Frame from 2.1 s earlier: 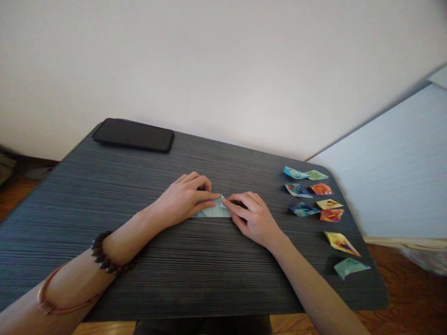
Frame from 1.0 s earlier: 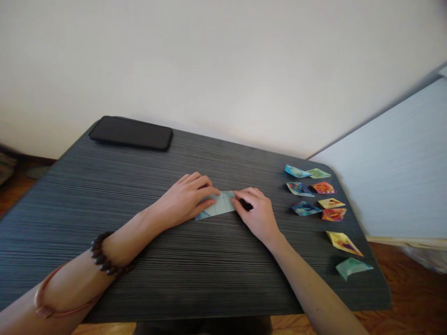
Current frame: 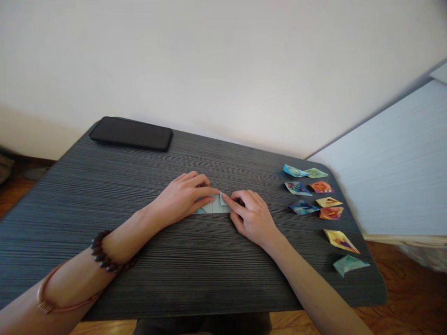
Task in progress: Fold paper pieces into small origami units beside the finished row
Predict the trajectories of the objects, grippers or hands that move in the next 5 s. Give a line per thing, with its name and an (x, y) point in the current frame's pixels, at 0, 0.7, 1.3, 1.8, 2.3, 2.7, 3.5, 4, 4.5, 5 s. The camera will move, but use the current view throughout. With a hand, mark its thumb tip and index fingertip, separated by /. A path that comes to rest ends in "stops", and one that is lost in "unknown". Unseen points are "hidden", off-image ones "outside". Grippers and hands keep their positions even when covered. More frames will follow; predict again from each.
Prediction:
light blue origami paper: (216, 206) (215, 205) (216, 205) (218, 205) (220, 204) (220, 204) (222, 204) (218, 200) (225, 196) (225, 194)
left hand: (213, 199)/(220, 193) (213, 199)/(220, 193) (212, 198)/(221, 194) (216, 200)/(221, 194) (222, 201)/(218, 197) (222, 202)/(218, 196) (221, 201)/(218, 195) (213, 193)/(217, 190) (211, 197)/(221, 191) (213, 199)/(221, 194)
right hand: (233, 209)/(221, 197) (232, 211)/(221, 199) (232, 210)/(221, 198) (237, 211)/(227, 202) (229, 194)/(231, 195) (233, 199)/(230, 194) (242, 205)/(234, 194) (228, 208)/(225, 201) (223, 215)/(227, 194) (224, 216)/(223, 207)

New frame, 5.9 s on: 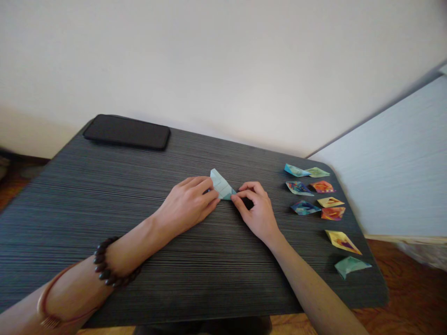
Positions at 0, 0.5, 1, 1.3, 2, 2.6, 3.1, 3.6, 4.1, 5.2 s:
light blue origami paper: (222, 187) (221, 187) (221, 187) (222, 188) (222, 188) (223, 188) (222, 188) (223, 189) (223, 190) (218, 202)
left hand: (217, 199)/(216, 198) (212, 202)/(220, 199) (213, 204)/(224, 199) (214, 205)/(223, 198) (215, 205)/(222, 199) (216, 207)/(225, 199) (217, 206)/(225, 200) (215, 208)/(224, 203) (212, 208)/(219, 206) (213, 199)/(220, 191)
right hand: (234, 197)/(234, 200) (231, 195)/(236, 199) (232, 194)/(237, 199) (232, 195)/(238, 199) (234, 200)/(237, 192) (236, 198)/(239, 190) (234, 200)/(237, 192) (242, 198)/(239, 190) (245, 199)/(239, 190) (229, 203)/(224, 193)

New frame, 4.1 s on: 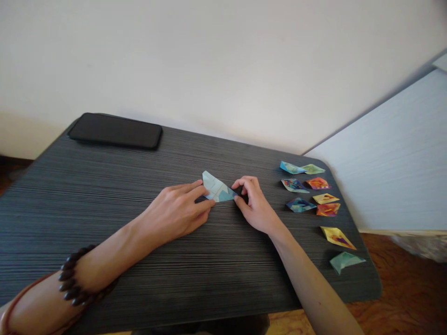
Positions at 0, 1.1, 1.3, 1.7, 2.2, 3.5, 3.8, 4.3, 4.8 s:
light blue origami paper: (217, 189) (213, 202) (213, 205) (213, 207) (216, 210) (215, 211) (214, 212) (215, 214) (214, 207)
left hand: (206, 208)/(213, 205) (207, 198)/(215, 190) (208, 201)/(212, 193) (208, 202)/(213, 196) (212, 206)/(216, 202) (212, 204)/(214, 198) (210, 201)/(211, 202) (212, 206)/(213, 207) (207, 202)/(207, 200)
right hand: (240, 198)/(234, 189) (223, 203)/(218, 192) (224, 203)/(218, 194) (221, 205)/(218, 198) (226, 202)/(223, 202) (220, 204)/(222, 202) (218, 209)/(222, 205) (221, 210)/(219, 206) (228, 205)/(223, 200)

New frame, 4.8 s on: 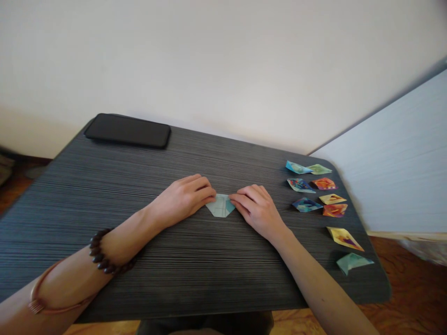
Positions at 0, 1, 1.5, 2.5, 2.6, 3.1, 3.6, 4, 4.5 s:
light blue origami paper: (221, 205) (220, 203) (222, 203) (221, 204) (221, 204) (222, 205) (213, 203) (220, 205) (223, 192)
left hand: (214, 200)/(214, 198) (214, 198)/(216, 197) (209, 204)/(218, 199) (205, 213)/(217, 201) (204, 214)/(215, 200) (203, 215)/(213, 201) (201, 204)/(202, 197) (212, 201)/(217, 189) (219, 190)/(219, 185)
right hand: (234, 203)/(229, 199) (226, 199)/(229, 197) (238, 205)/(227, 201) (234, 212)/(225, 200) (236, 211)/(227, 200) (248, 212)/(234, 203) (238, 206)/(236, 196) (232, 205)/(232, 197) (233, 191)/(232, 190)

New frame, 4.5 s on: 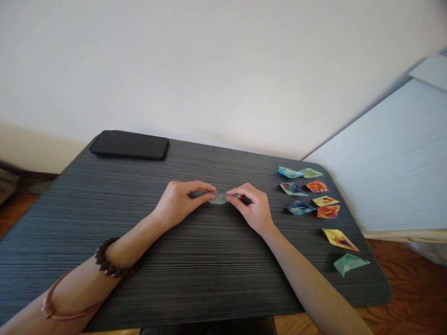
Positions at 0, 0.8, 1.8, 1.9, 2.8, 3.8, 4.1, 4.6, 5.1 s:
left hand: (214, 196)/(215, 192) (202, 198)/(214, 197) (207, 197)/(206, 197) (207, 194)/(206, 195) (206, 195)/(201, 195) (196, 199)/(221, 197) (198, 199)/(222, 199) (203, 200)/(220, 200) (205, 200)/(217, 201)
right hand: (228, 197)/(227, 196) (233, 201)/(228, 198) (235, 196)/(232, 198) (235, 195)/(232, 198) (223, 194)/(234, 199) (228, 195)/(233, 196) (229, 197)/(232, 198) (230, 200)/(231, 195) (241, 200)/(233, 191)

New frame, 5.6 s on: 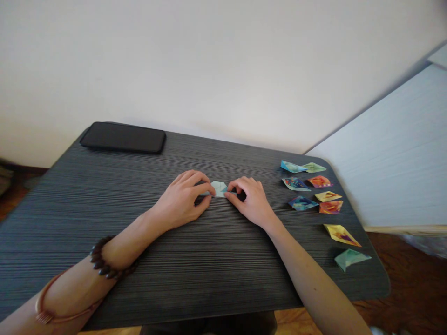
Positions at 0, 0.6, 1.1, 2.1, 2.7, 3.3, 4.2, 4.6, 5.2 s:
left hand: (210, 196)/(214, 195) (209, 193)/(214, 191) (199, 191)/(213, 189) (200, 191)/(214, 185) (213, 195)/(222, 179) (213, 193)/(216, 192) (206, 192)/(216, 197) (208, 193)/(219, 197) (212, 190)/(213, 189)

